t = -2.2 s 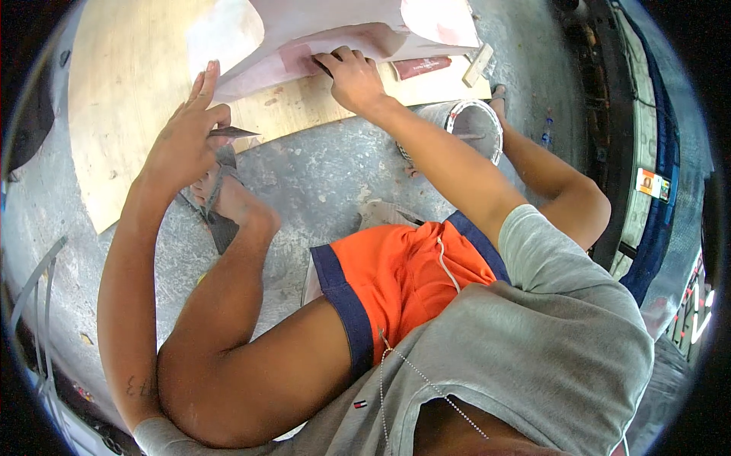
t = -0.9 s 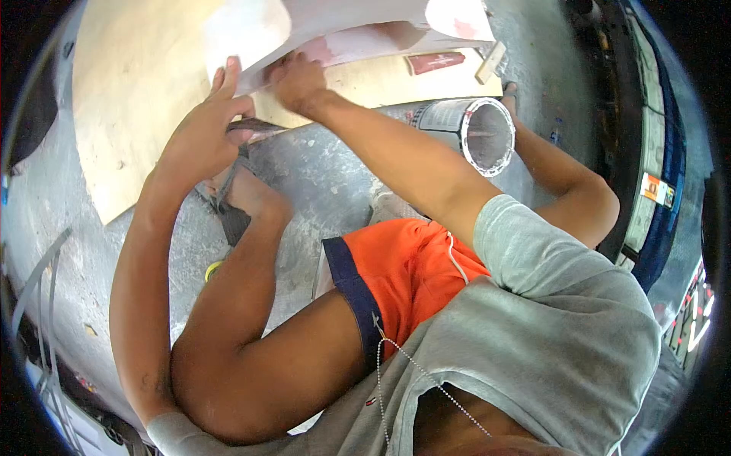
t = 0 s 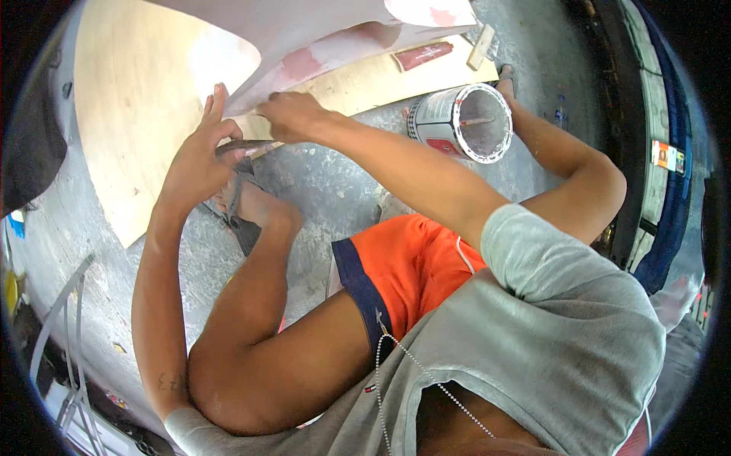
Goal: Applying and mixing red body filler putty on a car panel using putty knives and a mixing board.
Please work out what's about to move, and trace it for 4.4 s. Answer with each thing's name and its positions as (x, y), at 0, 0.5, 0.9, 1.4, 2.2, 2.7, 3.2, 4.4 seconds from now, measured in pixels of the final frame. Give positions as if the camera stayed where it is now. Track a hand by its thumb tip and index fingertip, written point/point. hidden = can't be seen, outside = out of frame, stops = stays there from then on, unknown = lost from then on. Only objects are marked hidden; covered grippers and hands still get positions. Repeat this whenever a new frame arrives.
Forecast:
metal putty spreader plate loaded with pink filler: (243, 145) (249, 117) (259, 114) (274, 133) (260, 134) (257, 138) (266, 140) (248, 148)
metal putty spreader blade: (265, 109) (373, 152) (341, 105) (316, 156) (338, 42) (277, 109) (359, 141) (329, 55)
left hand: (238, 155)/(229, 145) (242, 116)/(253, 97) (256, 115)/(263, 102) (277, 134)/(272, 133) (248, 141)/(248, 134) (251, 147)/(248, 141) (260, 144)/(265, 127) (244, 160)/(254, 144)
right hand: (278, 122)/(267, 114) (368, 161)/(350, 132) (341, 140)/(312, 122) (342, 180)/(293, 150) (350, 47)/(333, 37) (286, 122)/(275, 108) (368, 167)/(348, 155) (326, 55)/(330, 42)

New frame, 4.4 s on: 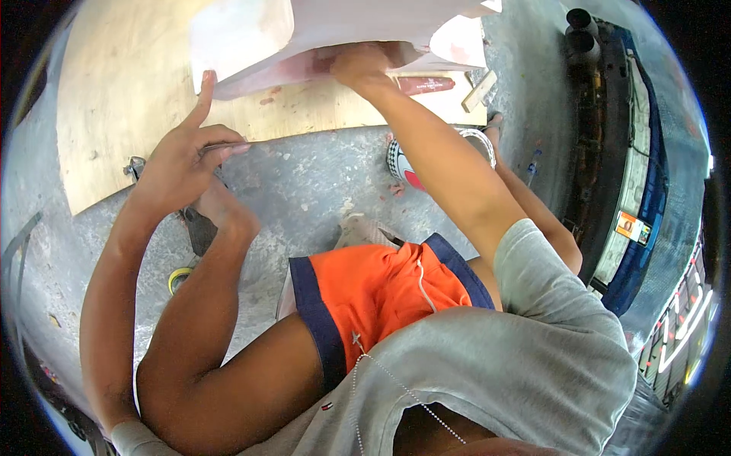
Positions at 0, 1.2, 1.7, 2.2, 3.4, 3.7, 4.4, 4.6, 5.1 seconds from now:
metal putty spreader plate loaded with pink filler: (226, 145) (278, 115) (257, 132) (153, 93) (225, 132) (207, 123) (221, 134) (215, 144) (177, 127)
metal putty spreader blade: (329, 63) (358, 182) (342, 153) (294, 157) (293, 89) (312, 160) (316, 161) (289, 203) (261, 100)
left hand: (220, 157)/(234, 141) (277, 124)/(283, 105) (258, 134)/(262, 116) (163, 104)/(165, 90) (216, 140)/(216, 132) (204, 128)/(211, 107) (210, 143)/(222, 108) (215, 145)/(215, 126) (170, 133)/(172, 119)
right hand: (327, 62)/(334, 50) (346, 208)/(369, 189) (350, 191)/(331, 154) (310, 180)/(281, 155) (272, 114)/(265, 101) (312, 184)/(296, 149) (321, 189)/(293, 173) (307, 236)/(276, 237) (271, 127)/(244, 133)

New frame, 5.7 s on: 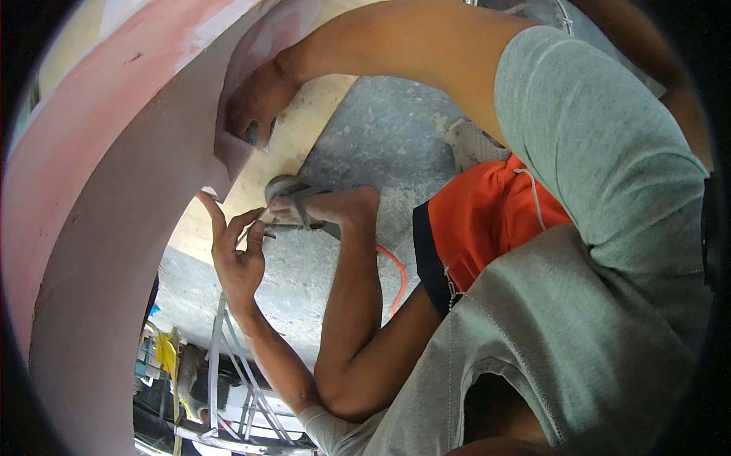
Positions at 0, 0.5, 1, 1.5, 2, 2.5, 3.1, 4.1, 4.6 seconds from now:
metal putty spreader plate loaded with pink filler: (251, 226) (251, 228) (250, 219) (248, 224) (223, 243) (229, 229) (223, 240) (269, 204) (268, 205)
metal putty spreader blade: (254, 129) (258, 114) (284, 41) (318, 255) (316, 120) (278, 219) (328, 203) (239, 106) (289, 99)
left hand: (258, 229)/(258, 219) (255, 225)/(253, 218) (249, 223)/(242, 213) (259, 234)/(255, 208) (219, 262)/(215, 236) (221, 239)/(225, 219) (217, 256)/(209, 234) (266, 213)/(265, 206) (267, 213)/(263, 204)
right hand: (272, 145)/(249, 154) (271, 112)/(260, 133) (308, 56)/(288, 65) (348, 247)/(331, 300) (331, 144)/(290, 98) (306, 235)/(242, 203) (345, 186)/(298, 195) (244, 128)/(239, 122) (302, 118)/(288, 115)

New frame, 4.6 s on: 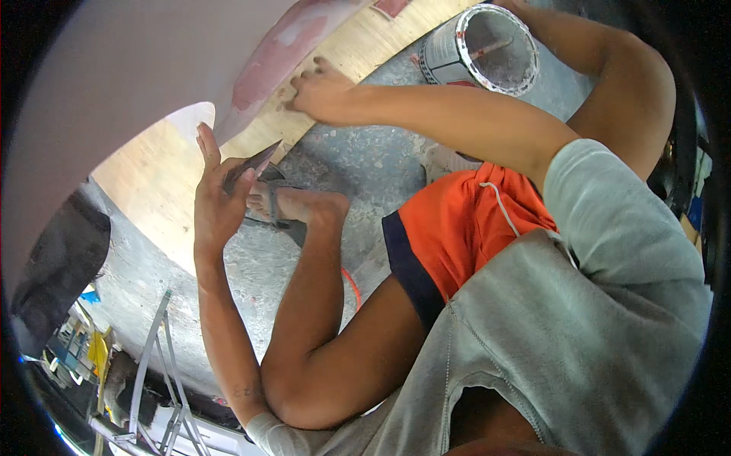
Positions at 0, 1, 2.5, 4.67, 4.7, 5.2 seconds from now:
metal putty spreader plate loaded with pink filler: (252, 164) (258, 163) (246, 198) (251, 167) stops
metal putty spreader blade: (299, 85) (244, 87) (310, 122) (318, 101) (316, 96) (278, 54)
left hand: (249, 171)/(247, 163) (257, 171)/(258, 156) (227, 196)/(238, 167) (250, 175)/(205, 148) stops
right hand: (305, 104)/(292, 101) (246, 103)/(250, 87) (334, 138)/(295, 146) (322, 110)/(305, 103) (325, 107)/(309, 100) (287, 65)/(289, 53)

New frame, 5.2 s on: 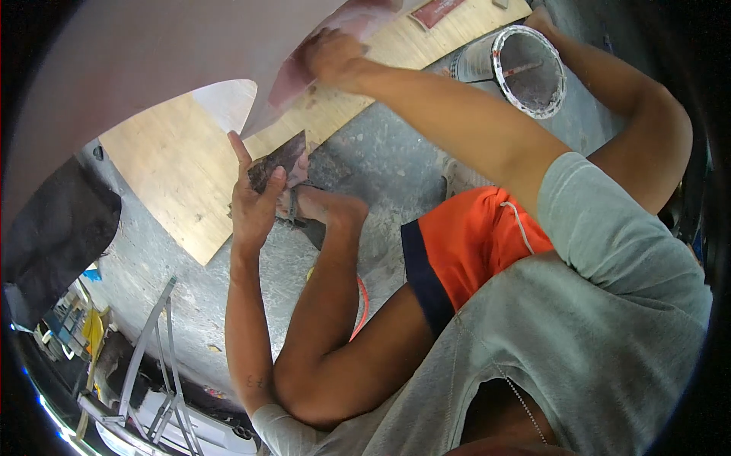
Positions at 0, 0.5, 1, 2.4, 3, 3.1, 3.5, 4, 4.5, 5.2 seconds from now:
metal putty spreader plate loaded with pink filler: (281, 163) (278, 165) (235, 195) (297, 260) (294, 250) (304, 246) (363, 193) (286, 207) (340, 188) (271, 174)
metal putty spreader blade: (311, 52) (298, 104) (408, 138) (332, 106) (323, 97) (351, 119) (422, 140) (439, 177) (430, 127) (357, 96)
left hand: (281, 170)/(233, 139) (279, 172)/(236, 144) (231, 200)/(221, 182) (280, 281)/(270, 247) (281, 274)/(273, 237) (288, 262)/(279, 231) (350, 198)/(331, 185) (280, 211)/(263, 193) (338, 192)/(306, 164) (266, 180)/(229, 165)
right hand: (319, 64)/(322, 53) (319, 122)/(310, 122) (415, 147)/(386, 110) (352, 113)/(320, 100) (333, 117)/(310, 112) (369, 125)/(336, 116) (445, 156)/(396, 149) (453, 196)/(424, 196) (446, 157)/(415, 143) (365, 129)/(336, 108)

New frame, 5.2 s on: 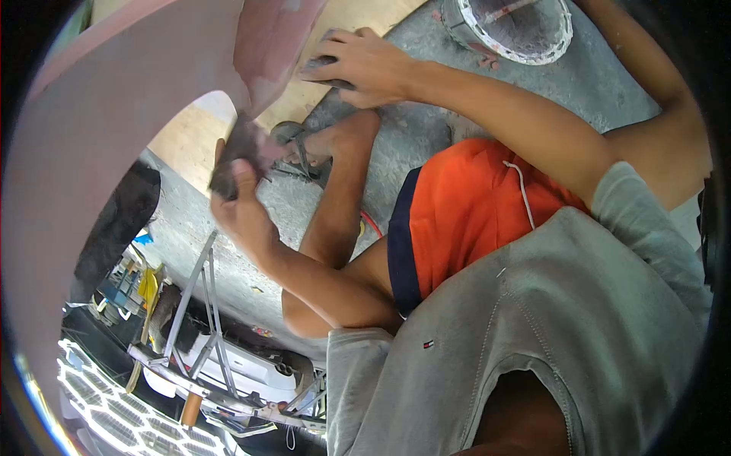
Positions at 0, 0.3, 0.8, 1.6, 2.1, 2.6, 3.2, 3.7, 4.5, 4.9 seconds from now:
metal putty spreader plate loaded with pink filler: (246, 156) (281, 117) (280, 121) (272, 117) (293, 120) (251, 142) (287, 117) (299, 116) (295, 113) (317, 115)
metal putty spreader blade: (327, 63) (286, 49) (274, 58) (359, 74) (352, 125) (390, 72) (284, 47) (279, 49) (410, 76) (399, 84)
left hand: (236, 165)/(215, 154) (277, 122)/(251, 114) (278, 124)/(247, 125) (271, 120)/(231, 122) (289, 134)/(303, 110) (237, 148)/(238, 133) (280, 118)/(238, 121) (291, 120)/(292, 116) (277, 115)/(272, 105) (305, 119)/(301, 101)
right hand: (341, 92)/(307, 79) (293, 79)/(269, 73) (281, 86)/(265, 79) (368, 103)/(347, 93) (383, 142)/(331, 162) (401, 94)/(366, 78) (291, 78)/(269, 71) (285, 79)/(266, 72) (414, 87)/(386, 58) (410, 83)/(374, 47)

